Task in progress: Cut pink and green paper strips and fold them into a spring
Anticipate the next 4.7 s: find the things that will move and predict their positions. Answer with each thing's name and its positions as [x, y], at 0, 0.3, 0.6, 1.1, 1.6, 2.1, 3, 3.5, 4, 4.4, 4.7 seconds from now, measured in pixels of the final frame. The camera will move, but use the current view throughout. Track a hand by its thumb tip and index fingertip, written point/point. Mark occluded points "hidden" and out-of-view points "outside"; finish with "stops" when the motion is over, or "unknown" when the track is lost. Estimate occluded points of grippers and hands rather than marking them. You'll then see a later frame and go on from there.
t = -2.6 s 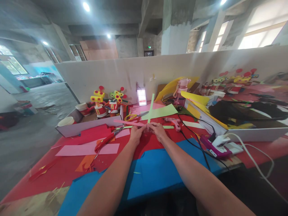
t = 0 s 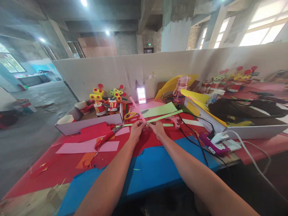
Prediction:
right hand: [146, 123]/[147, 126] [147, 122]/[147, 124] [145, 123]/[145, 125] [146, 122]/[145, 122] [146, 122]/[145, 122] [149, 118]/[148, 119] [147, 120]/[147, 122] stops

